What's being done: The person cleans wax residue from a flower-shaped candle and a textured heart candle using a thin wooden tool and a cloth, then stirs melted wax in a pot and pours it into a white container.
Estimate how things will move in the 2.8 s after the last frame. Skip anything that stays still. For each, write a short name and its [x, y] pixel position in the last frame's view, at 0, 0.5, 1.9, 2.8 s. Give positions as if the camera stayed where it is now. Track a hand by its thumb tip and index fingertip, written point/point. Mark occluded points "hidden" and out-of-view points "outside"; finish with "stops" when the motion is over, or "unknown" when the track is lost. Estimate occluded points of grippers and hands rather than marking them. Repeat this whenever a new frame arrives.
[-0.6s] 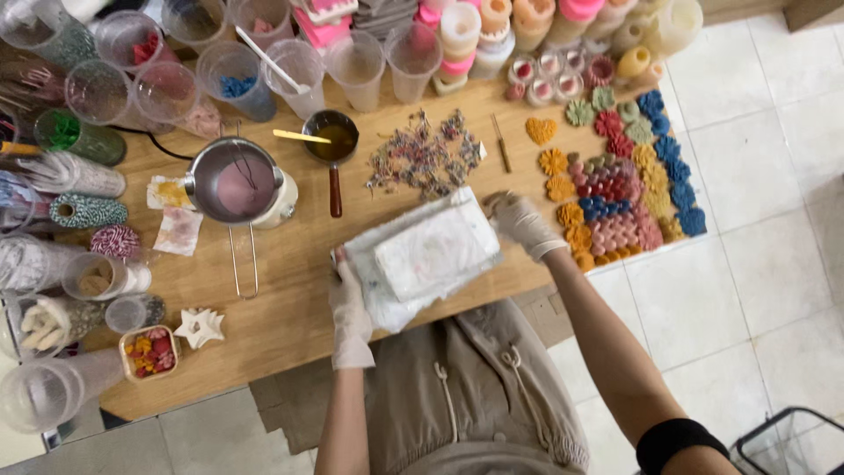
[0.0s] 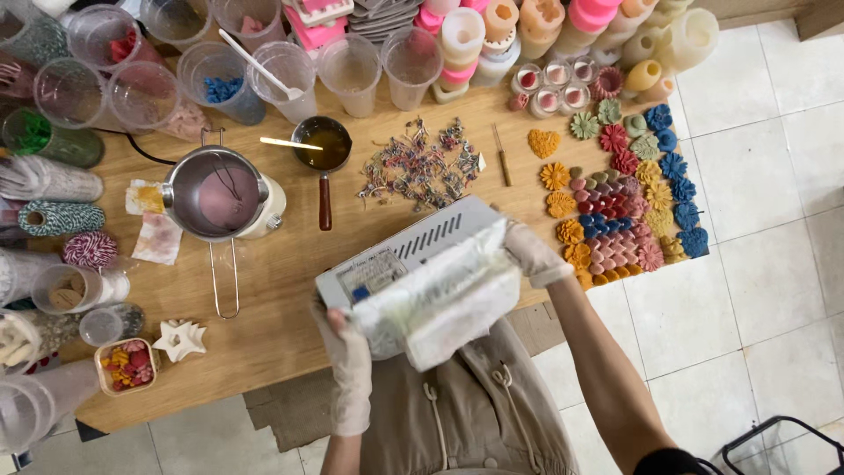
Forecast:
white scale covered with cloth: [422, 284] [433, 203] [353, 372] outside
left hand: [333, 304]/[312, 293] [291, 359]/[272, 296] [203, 353]/[255, 344] outside
right hand: [488, 225]/[476, 218] [623, 176]/[611, 148] [379, 208]/[366, 188] outside

